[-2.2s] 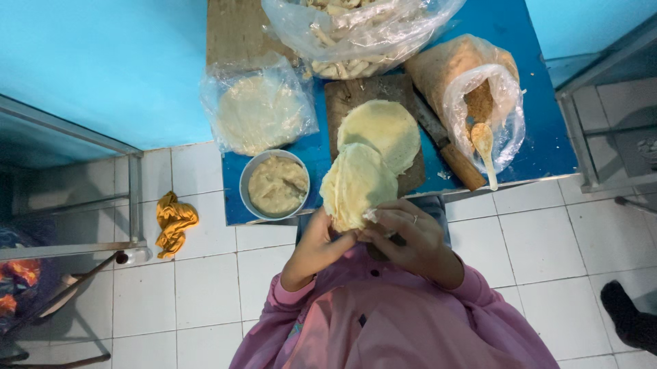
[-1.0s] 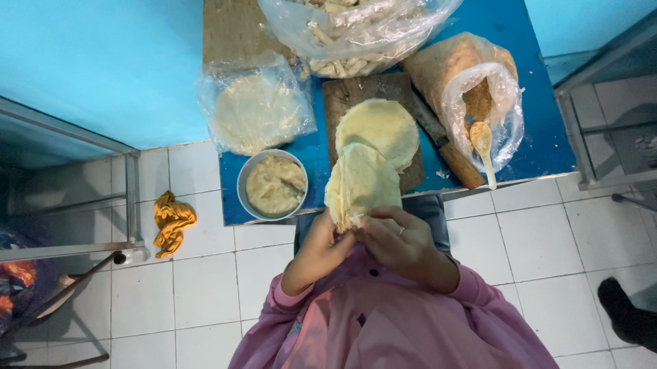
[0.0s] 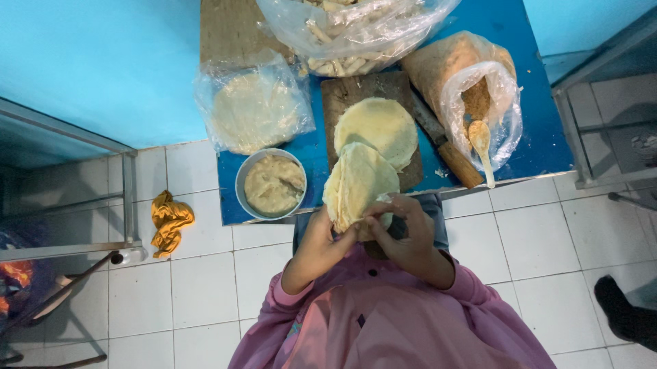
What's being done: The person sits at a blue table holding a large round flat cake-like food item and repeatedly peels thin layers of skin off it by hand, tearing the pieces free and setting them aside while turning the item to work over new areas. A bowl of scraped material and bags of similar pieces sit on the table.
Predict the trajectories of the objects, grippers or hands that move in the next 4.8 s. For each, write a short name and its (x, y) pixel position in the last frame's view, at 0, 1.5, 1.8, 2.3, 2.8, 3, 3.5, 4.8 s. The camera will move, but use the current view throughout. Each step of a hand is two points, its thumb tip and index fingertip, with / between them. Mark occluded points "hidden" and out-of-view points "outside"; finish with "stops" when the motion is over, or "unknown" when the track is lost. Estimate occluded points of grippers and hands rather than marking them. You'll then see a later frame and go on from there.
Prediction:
stack of round pale yellow wrappers: (359, 187) (360, 193) (360, 191) (356, 197) (353, 202) (351, 202) (350, 209) (318, 204)
left hand: (356, 225)/(355, 195) (351, 224)/(354, 207) (358, 217)/(354, 191) (352, 212)/(354, 203) (346, 214)/(345, 203) (355, 218)/(345, 206) (353, 215)/(336, 216) (284, 207)/(292, 185)
right hand: (370, 219)/(389, 197) (371, 208)/(385, 184) (363, 215)/(374, 197) (362, 215)/(380, 186) (365, 218)/(388, 175) (364, 203)/(383, 168) (370, 199)/(387, 165) (415, 199)/(441, 159)

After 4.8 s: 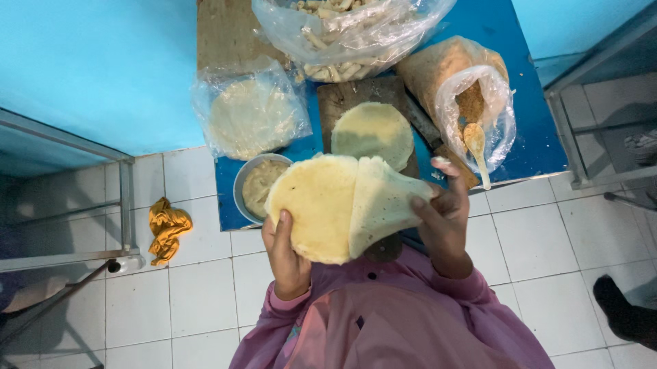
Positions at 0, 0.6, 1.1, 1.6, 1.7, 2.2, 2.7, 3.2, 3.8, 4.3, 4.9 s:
stack of round pale yellow wrappers: (316, 208) (307, 225) (265, 220) (264, 217) (266, 216) (284, 216) (296, 213) (294, 213) (308, 204) (355, 190) (363, 184)
thin round pale wrapper: (386, 202) (425, 222) (447, 97) (372, 137) stops
left hand: (283, 212)/(290, 190) (261, 218)/(279, 194) (221, 227)/(232, 194) (242, 232)/(225, 209) (229, 228)/(231, 200) (241, 221)/(253, 198) (287, 234)/(257, 212) (282, 234)/(255, 213) (297, 225)/(273, 205) (329, 211)/(334, 176) (359, 224)/(346, 172)
right hand: (413, 201)/(437, 161) (479, 222)/(509, 189) (455, 98)/(488, 69) (375, 173)/(360, 152) (375, 176)/(358, 155) (392, 171)/(381, 151) (407, 139)/(422, 111) (415, 131)/(428, 103) (364, 175)/(358, 143) (365, 235)/(381, 209) (379, 211)/(392, 176)

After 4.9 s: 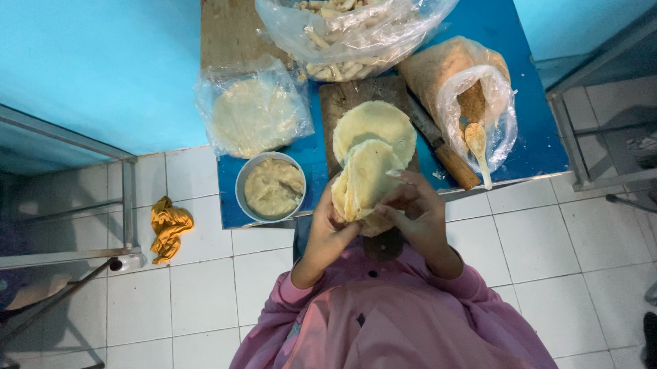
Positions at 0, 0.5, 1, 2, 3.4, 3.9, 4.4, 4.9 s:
stack of round pale yellow wrappers: (364, 183) (366, 184) (368, 185) (358, 191) (357, 196) (357, 207) (318, 204) (272, 209)
thin round pale wrapper: hidden hidden hidden hidden hidden (396, 193) (427, 180) (376, 139)
left hand: (360, 224)/(348, 171) (358, 217)/(346, 173) (355, 211)/(344, 173) (356, 201)/(346, 185) (363, 198)/(351, 176) (340, 191)/(349, 186) (302, 214)/(276, 194) (221, 220)/(237, 194)
right hand: (380, 211)/(393, 176) (383, 199)/(396, 178) (374, 205)/(376, 193) (367, 213)/(382, 177) (378, 200)/(399, 160) (413, 176)/(428, 153) (471, 157)/(486, 138) (372, 146)/(361, 118)

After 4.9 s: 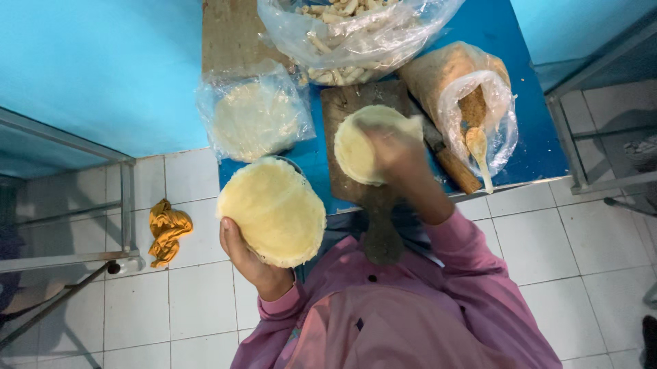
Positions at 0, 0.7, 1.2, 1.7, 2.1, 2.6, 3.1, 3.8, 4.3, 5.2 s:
stack of round pale yellow wrappers: (273, 212) (268, 212) (284, 210) (333, 207) (351, 190) (355, 189) (351, 190) (350, 190) (350, 187) (339, 226)
left hand: (221, 224)/(238, 197) (220, 227)/(232, 202) (241, 219)/(253, 198) (302, 199)/(315, 183) (344, 213)/(335, 174) (346, 209)/(335, 169) (358, 213)/(325, 167) (355, 212)/(313, 164) (352, 217)/(313, 164) (321, 216)/(301, 171)
right hand: (373, 149)/(362, 122) (354, 178)/(351, 150) (365, 119)/(350, 100) (370, 141)/(376, 113) (359, 221)/(375, 201) (362, 217)/(374, 200) (372, 209)/(386, 181) (368, 225)/(376, 196) (384, 194)/(396, 176) (424, 145)/(432, 114)

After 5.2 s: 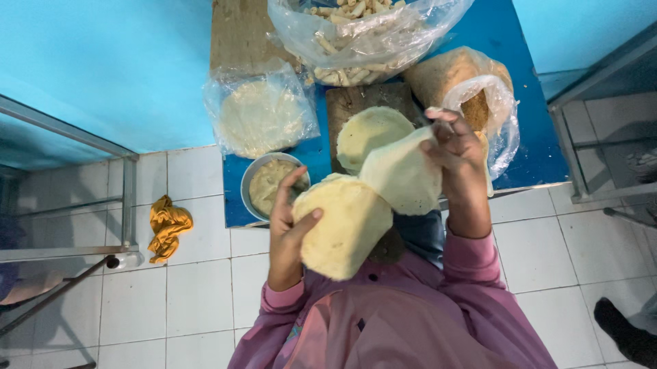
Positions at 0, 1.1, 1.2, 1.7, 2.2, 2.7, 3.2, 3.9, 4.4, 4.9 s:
stack of round pale yellow wrappers: (340, 225) (300, 220) (302, 219) (344, 192) (344, 196) (330, 213) (285, 213) (270, 208) (274, 206) (278, 205)
thin round pale wrapper: (403, 172) (378, 145) (378, 144) (378, 146) (378, 146) (378, 146) (378, 146) hidden hidden hidden
thin round pale wrapper: hidden hidden hidden hidden (360, 206) (393, 190) (467, 138) (378, 143) stops
left hand: (322, 215)/(303, 169) (273, 213)/(254, 175) (277, 213)/(258, 176) (331, 208)/(303, 163) (340, 216)/(302, 164) (306, 228)/(285, 169) (257, 231)/(237, 183) (251, 226)/(246, 214) (247, 232)/(225, 180) (252, 230)/(231, 180)
right hand: (426, 148)/(435, 118) (367, 180)/(358, 162) (361, 181)/(361, 158) (343, 243)/(355, 211) (377, 206)/(385, 185) (435, 173)/(439, 152) (479, 129)/(488, 124) (373, 180)/(352, 164) (409, 165)/(402, 146) (412, 173)/(404, 157)

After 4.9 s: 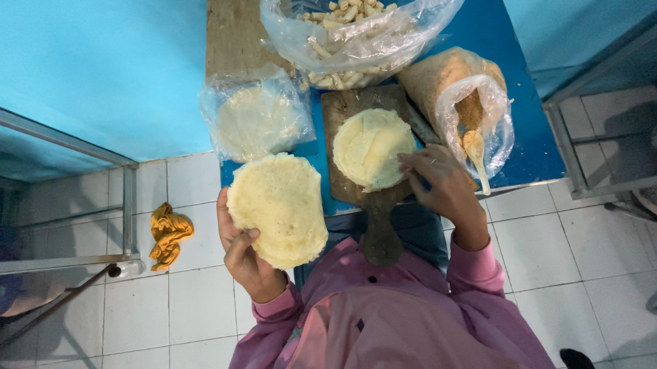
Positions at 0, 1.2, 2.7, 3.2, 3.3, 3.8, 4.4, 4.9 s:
stack of round pale yellow wrappers: (277, 209) (281, 206) (318, 209) (331, 201) (336, 198) (345, 188) (356, 189) (352, 201)
left hand: (252, 235)/(230, 186) (260, 231)/(237, 182) (294, 227)/(277, 178) (316, 221)/(294, 173) (325, 222)/(301, 173) (340, 224)/(306, 164) (347, 226)/(323, 180) (339, 219)/(313, 172)
right hand: (410, 173)/(401, 158) (350, 173)/(339, 151) (405, 141)/(418, 113) (384, 170)/(393, 148) (363, 219)/(370, 194) (355, 227)/(363, 209) (355, 220)/(366, 205) (369, 218)/(390, 186)

